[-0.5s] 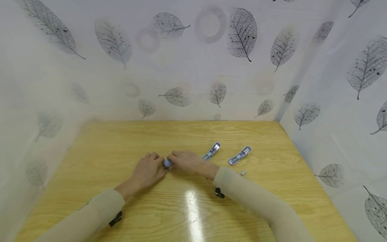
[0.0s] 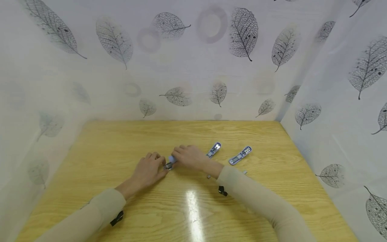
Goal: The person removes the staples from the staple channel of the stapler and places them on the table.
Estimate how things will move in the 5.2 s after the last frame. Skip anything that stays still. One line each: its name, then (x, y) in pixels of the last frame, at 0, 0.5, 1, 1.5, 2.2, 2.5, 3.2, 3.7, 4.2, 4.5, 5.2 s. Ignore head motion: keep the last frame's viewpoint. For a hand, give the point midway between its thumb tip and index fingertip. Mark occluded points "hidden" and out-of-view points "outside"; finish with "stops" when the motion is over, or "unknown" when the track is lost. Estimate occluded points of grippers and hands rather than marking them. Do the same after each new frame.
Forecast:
small blue stapler: (171, 163) (173, 161) (174, 159) stops
right hand: (173, 162) (177, 160) (181, 155) (181, 153) (184, 150) (182, 152) (172, 162) (171, 162) (170, 163) (169, 163) (172, 159)

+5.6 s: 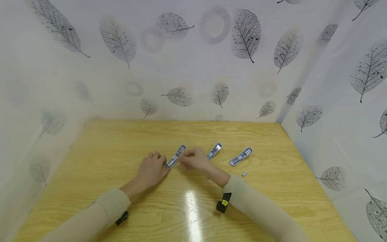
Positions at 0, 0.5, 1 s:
silver strip of staples: (180, 159) (173, 180) (170, 184)
right hand: (179, 160) (174, 177) (170, 183)

